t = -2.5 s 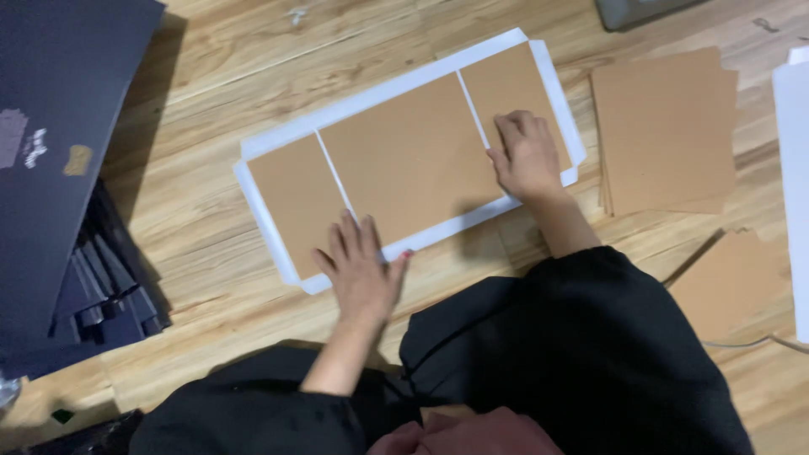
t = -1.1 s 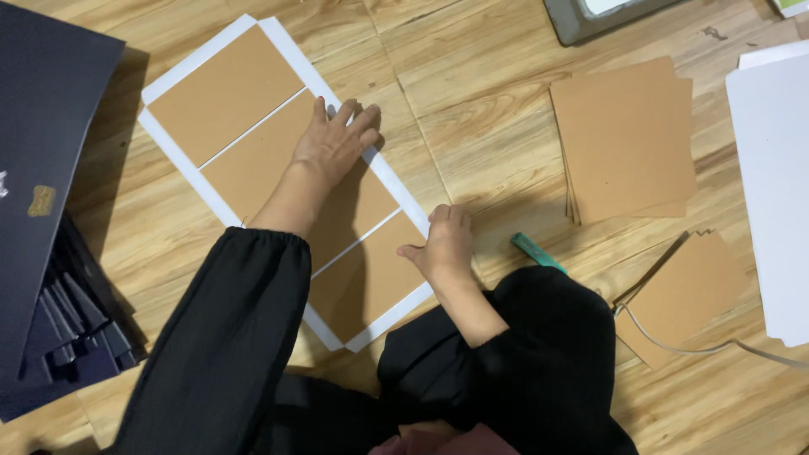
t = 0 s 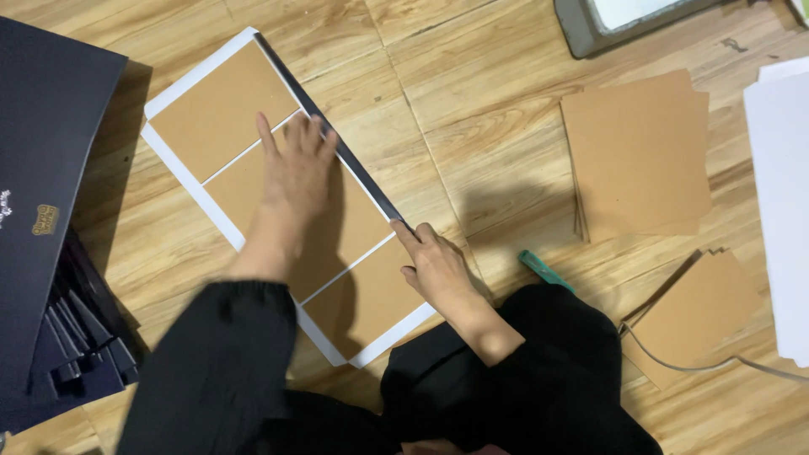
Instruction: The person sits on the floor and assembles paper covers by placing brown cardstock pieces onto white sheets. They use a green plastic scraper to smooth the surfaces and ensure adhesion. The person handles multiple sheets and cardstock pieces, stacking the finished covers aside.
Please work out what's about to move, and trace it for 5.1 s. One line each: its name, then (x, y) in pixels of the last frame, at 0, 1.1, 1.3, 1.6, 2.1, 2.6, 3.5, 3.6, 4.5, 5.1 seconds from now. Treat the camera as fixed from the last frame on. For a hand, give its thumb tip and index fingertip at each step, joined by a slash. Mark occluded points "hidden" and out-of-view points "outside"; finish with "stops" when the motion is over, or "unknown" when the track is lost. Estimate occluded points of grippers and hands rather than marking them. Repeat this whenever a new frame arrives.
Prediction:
green plastic scraper: (545, 270) (418, 262) (422, 296) (390, 226) (399, 196) (336, 137) (277, 101) (278, 78) (328, 148) (389, 223)
left hand: (342, 196)/(343, 138) (354, 201)/(362, 178) (355, 198)/(361, 180) (353, 200)/(357, 184) (353, 202)/(357, 188) (353, 205)/(359, 190) (354, 216)/(365, 186) (353, 218)/(361, 183) (354, 206)/(359, 190) (345, 204)/(350, 172)
right hand: (405, 272)/(395, 226) (429, 268)/(415, 254) (426, 288)/(420, 277) (391, 235)/(386, 215) (406, 202)/(401, 181) (336, 151)/(338, 132) (287, 104)/(275, 84) (287, 95)/(278, 73) (332, 153)/(327, 135) (389, 234)/(398, 218)

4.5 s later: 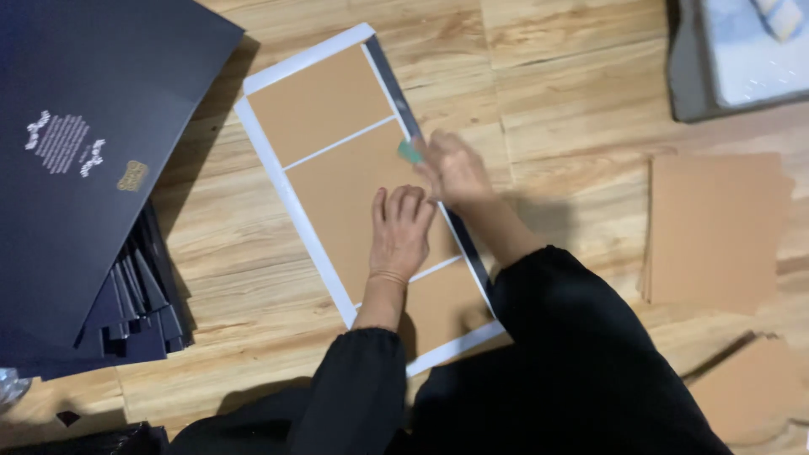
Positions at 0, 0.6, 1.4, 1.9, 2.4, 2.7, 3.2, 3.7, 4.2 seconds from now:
navy paper cover lined with brown cardstock: (374, 202) (378, 207) (389, 223) (617, 180) (403, 216) (398, 205) (390, 199) (398, 209) (394, 205)
green plastic scraper: (415, 155) (458, 241) (599, 298) (613, 297) (613, 297) (613, 297) (613, 297) (613, 297) (478, 246)
left hand: (426, 217)/(435, 202) (420, 214)/(433, 185) (461, 265)/(481, 246) (551, 207)/(511, 153) (375, 213)/(361, 127) (408, 168)/(484, 144) (402, 191)/(438, 151) (469, 268)/(479, 222) (447, 246)/(468, 221)
right hand: (416, 161)/(416, 142) (456, 252)/(466, 238) (580, 285)/(632, 267) (664, 307)/(589, 262) (474, 309)/(499, 270) (476, 303)/(496, 254) (479, 303)/(483, 256) (518, 285)/(537, 279) (492, 256)/(495, 232)

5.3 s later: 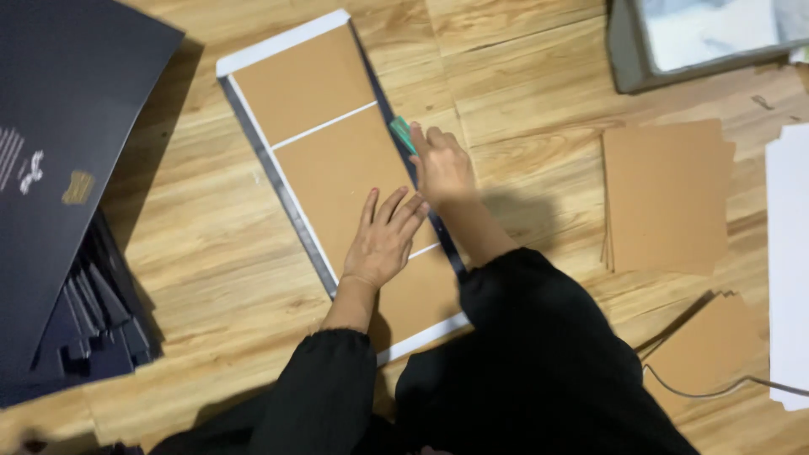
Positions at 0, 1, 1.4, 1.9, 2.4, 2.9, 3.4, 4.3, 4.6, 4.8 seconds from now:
navy paper cover lined with brown cardstock: (350, 190) (353, 191) (355, 189) (357, 187) (352, 183) (349, 188) (358, 191) (405, 168) (363, 257) (360, 251)
green plastic scraper: (407, 138) (378, 92) (363, 49) (355, 41) (394, 131) (429, 277) (508, 291) (597, 284) stops
left hand: (410, 235)/(427, 211) (410, 233)/(428, 205) (410, 239)/(428, 208) (411, 234)/(428, 210) (409, 232)/(423, 215) (396, 223)/(407, 193) (397, 221)/(389, 187) (325, 196)/(314, 179) (294, 203)/(308, 185) (306, 215)/(310, 186)
right hand: (410, 161)/(410, 130) (386, 109)/(381, 78) (370, 77)/(375, 58) (372, 67)/(364, 32) (405, 154)/(401, 126) (447, 266)/(444, 243) (500, 303)/(514, 277) (485, 266)/(488, 263) (568, 230)/(561, 212) (496, 256)/(515, 241)

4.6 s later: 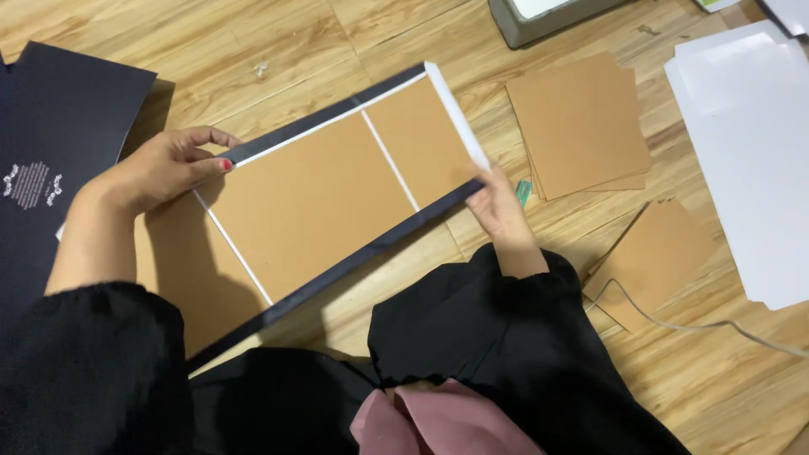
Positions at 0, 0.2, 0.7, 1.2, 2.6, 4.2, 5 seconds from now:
navy paper cover lined with brown cardstock: (297, 209) (314, 222) (295, 236) (296, 238) (297, 241) (260, 179) (288, 233)
green plastic scraper: (521, 197) (521, 197) (521, 197) (521, 197) (426, 217) (487, 232) (487, 232)
left hand: (228, 167)/(239, 154) (261, 196)/(263, 174) (395, 192)/(418, 174) (382, 198)/(414, 173) (386, 195)/(406, 183) (33, 199)/(6, 181) (387, 239)/(389, 161)
right hand: (474, 163)/(473, 154) (438, 210)/(454, 196) (422, 227)/(419, 196) (436, 250)/(437, 240) (423, 222)/(426, 208) (492, 180)/(448, 175) (407, 231)/(401, 187)

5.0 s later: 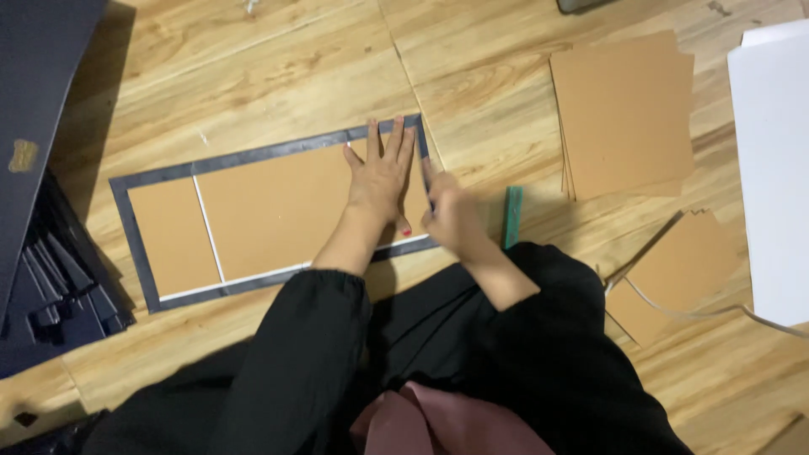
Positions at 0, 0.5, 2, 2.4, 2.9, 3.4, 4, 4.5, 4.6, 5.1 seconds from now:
navy paper cover lined with brown cardstock: (284, 211) (279, 215) (281, 217) (279, 212) (277, 229) (291, 207) (291, 167) (311, 198) (312, 194) (304, 186)
green plastic scraper: (512, 216) (511, 207) (430, 237) (411, 154) (478, 249) (515, 246) (515, 246) (478, 220) (447, 176) (329, 46)
left hand: (397, 225)/(409, 135) (397, 237)/(412, 147) (402, 234)/(411, 140) (400, 225)/(399, 123) (365, 252)/(314, 183) (279, 218)/(260, 134) (238, 156)/(210, 156) (371, 148)/(351, 93) (375, 141)/(362, 90) (355, 133)/(337, 91)
right hand: (422, 218)/(419, 167) (492, 209)/(514, 186) (441, 234)/(441, 227) (415, 161)/(414, 140) (474, 241)/(497, 208) (438, 214)/(454, 191) (505, 178)/(546, 166) (474, 220)/(494, 195) (449, 185)/(463, 158) (358, 78)/(354, 56)

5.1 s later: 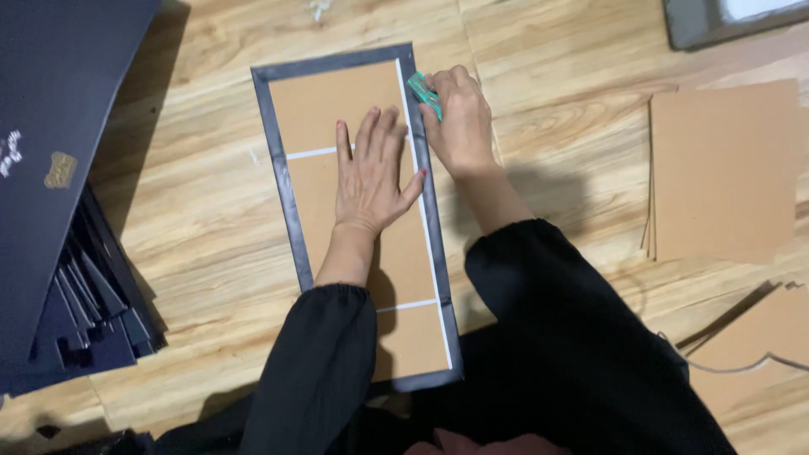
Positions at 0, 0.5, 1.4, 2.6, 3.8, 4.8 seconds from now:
navy paper cover lined with brown cardstock: (356, 224) (356, 227) (359, 221) (374, 317) outside outside
green plastic scraper: (426, 96) (407, 183) (450, 263) (569, 314) hidden (573, 320)
left hand: (419, 170)/(404, 121) (393, 163)/(374, 99) (328, 281)/(290, 256) (242, 334)/(252, 266) (47, 207)/outside (86, 243)/outside
right hand: (427, 105)/(427, 82) (399, 175)/(400, 157) (439, 254)/(451, 238) (552, 261)/(579, 243) (509, 271)/(516, 253) outside

